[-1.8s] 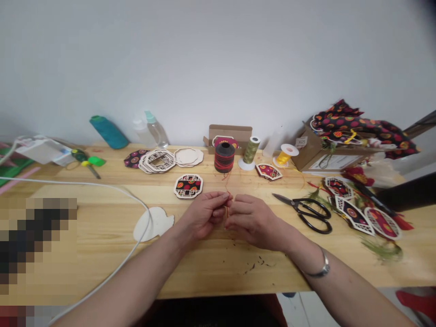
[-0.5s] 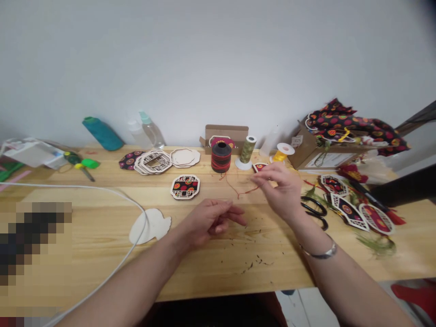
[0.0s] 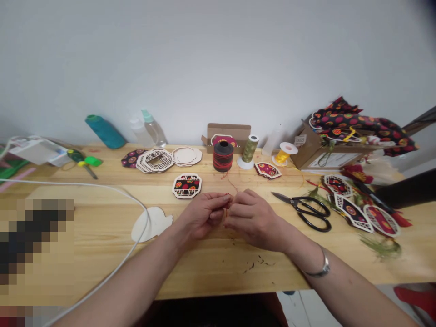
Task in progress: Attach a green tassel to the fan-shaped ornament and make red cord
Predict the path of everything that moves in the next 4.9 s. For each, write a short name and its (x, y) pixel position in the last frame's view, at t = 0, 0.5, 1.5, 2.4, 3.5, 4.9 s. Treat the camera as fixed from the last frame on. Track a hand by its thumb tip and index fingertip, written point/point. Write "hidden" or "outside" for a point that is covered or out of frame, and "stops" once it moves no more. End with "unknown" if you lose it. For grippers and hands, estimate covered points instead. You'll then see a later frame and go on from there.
black scissors: (302, 207) (302, 207) (302, 207) (303, 207) (252, 200) (252, 206)
red cord: (225, 213) (221, 209) (211, 238) (211, 239) (208, 237) (208, 237)
right hand: (229, 218)/(230, 227) (221, 258)/(222, 265) (237, 195)/(232, 197) (315, 211)/(300, 201) (243, 212)/(249, 204) (244, 217)/(252, 218)

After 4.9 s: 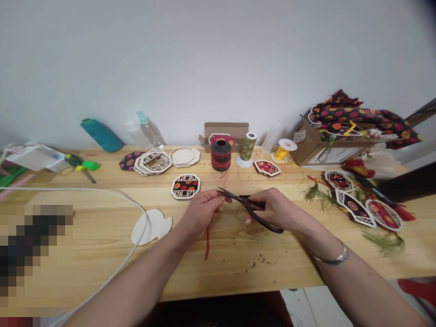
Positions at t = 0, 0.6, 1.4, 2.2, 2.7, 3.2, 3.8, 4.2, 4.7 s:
black scissors: (251, 206) (261, 209) (265, 197) (287, 200) stops
red cord: (207, 238) (205, 229) (207, 227) (206, 229) (207, 228) (206, 235) stops
left hand: (228, 197)/(232, 201) (217, 184)/(218, 189) (221, 186)/(221, 192) (222, 188)/(223, 194) (226, 190)/(227, 197) (230, 193)/(232, 203) (230, 194)/(232, 210) (233, 196)/(234, 206) (234, 197)/(238, 201)
right hand: (243, 217)/(252, 218) (253, 227)/(264, 221) (262, 205)/(271, 206) (228, 195)/(226, 192) (228, 197)/(231, 203) (231, 198)/(233, 204) (232, 194)/(234, 199) (233, 192)/(236, 199) (233, 194)/(227, 190)

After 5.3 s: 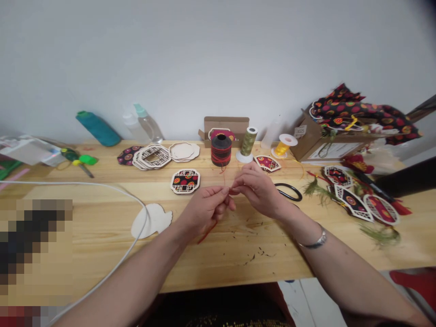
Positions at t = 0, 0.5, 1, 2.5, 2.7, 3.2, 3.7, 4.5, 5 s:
red cord: (207, 231) (209, 227) (209, 227) (209, 227) (209, 227) (208, 228) (208, 229) (203, 235) (231, 184)
left hand: (231, 188)/(233, 203) (234, 191)/(235, 200) (232, 190)/(234, 197) (232, 192)/(234, 203) (232, 190)/(235, 199) (231, 189)/(232, 203) (232, 190)/(234, 197) (233, 192)/(233, 204) (227, 190)/(233, 191)
right hand: (235, 185)/(234, 192) (236, 185)/(234, 192) (233, 186)/(231, 189) (231, 187)/(232, 191) (233, 184)/(233, 190) (232, 189)/(230, 190) (232, 187)/(231, 189) (232, 185)/(234, 189) (246, 170)/(247, 176)

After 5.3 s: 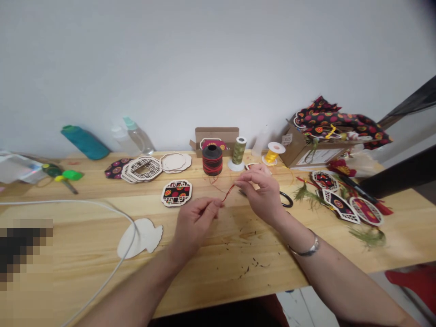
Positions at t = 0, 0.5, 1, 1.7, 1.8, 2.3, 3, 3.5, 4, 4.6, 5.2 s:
black scissors: (285, 200) (285, 200) (285, 200) (285, 200) (285, 200) (285, 200) (285, 200) (285, 200) (285, 200) (266, 201) (273, 266)
red cord: (228, 192) (220, 199) (212, 216) (207, 208) (206, 209) (204, 210) (198, 206) (197, 209) (194, 218) (201, 256) (210, 248)
left hand: (221, 200)/(224, 204) (223, 199)/(222, 205) (218, 197)/(216, 202) (212, 190)/(210, 194) (211, 190)/(209, 193) (204, 186)/(204, 189) (194, 178)/(195, 183) (192, 181)/(196, 182) (197, 195)/(200, 197) (205, 253)/(206, 258) (210, 248)/(212, 250)
right hand: (237, 180)/(237, 186) (221, 211)/(223, 216) (214, 228)/(219, 233) (210, 246)/(219, 248) (211, 248)/(219, 250) (216, 225)/(215, 224) (196, 167)/(202, 155) (226, 136)/(233, 119) (268, 218)/(255, 216) (279, 209)/(270, 199) (264, 293)/(268, 273)

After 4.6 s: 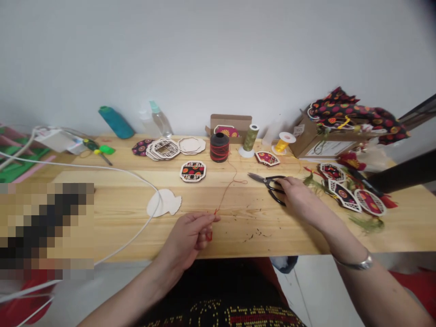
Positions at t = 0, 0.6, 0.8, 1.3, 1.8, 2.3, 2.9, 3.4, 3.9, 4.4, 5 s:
black scissors: (271, 185) (273, 230) (263, 238) (251, 233) (266, 257) (300, 199) hidden hidden (305, 212) (294, 199) (283, 186)
red cord: (214, 218) (222, 213) (222, 214) (219, 219) (208, 224) (208, 223) (213, 228) (213, 229) (214, 229) (221, 207) (223, 208)
black spool of red thread: (219, 147) (219, 147) (219, 147) (219, 147) (219, 147) (219, 147) (216, 146) (224, 140) (228, 139) stops
left hand: (218, 215)/(217, 221) (222, 211)/(223, 215) (223, 212)/(224, 217) (223, 219)/(228, 228) (211, 204)/(212, 205) (212, 202)/(212, 204) (217, 213)/(221, 215) (216, 215)/(222, 217) (216, 213)/(221, 213) (233, 185)/(233, 188) (234, 185)/(229, 193)
right hand: (283, 193)/(275, 184) (264, 248)/(268, 236) (259, 252)/(267, 249) (249, 249)/(255, 253) (269, 267)/(275, 271) (304, 207)/(303, 209) (220, 150)/(210, 132) (228, 138)/(222, 125) (277, 183)/(275, 184) (248, 192)/(248, 201) (282, 191)/(280, 190)

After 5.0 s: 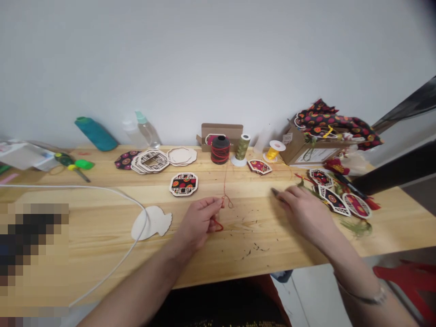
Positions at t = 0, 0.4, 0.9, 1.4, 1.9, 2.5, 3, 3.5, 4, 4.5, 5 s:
black scissors: (278, 195) (280, 184) (298, 197) stops
red cord: (219, 224) (219, 224) (219, 210) (220, 210) (221, 210) (221, 211) (222, 212) stops
left hand: (229, 199)/(224, 207) (228, 196)/(228, 206) (224, 186)/(226, 192) (224, 185)/(227, 189) (227, 185)/(227, 193) (228, 187)/(230, 190) (228, 189)/(229, 195) (227, 186)/(225, 196) (226, 185)/(226, 194) (228, 186)/(231, 194) (229, 187)/(230, 193)
right hand: (278, 201)/(275, 200) (276, 190)/(273, 192) (228, 178)/(225, 178) (225, 187)/(228, 190) (224, 190)/(227, 192) (225, 188)/(226, 186) (225, 189)/(224, 189) (227, 186)/(225, 191) (227, 186)/(226, 190) (231, 183)/(229, 190) (232, 177)/(229, 182)

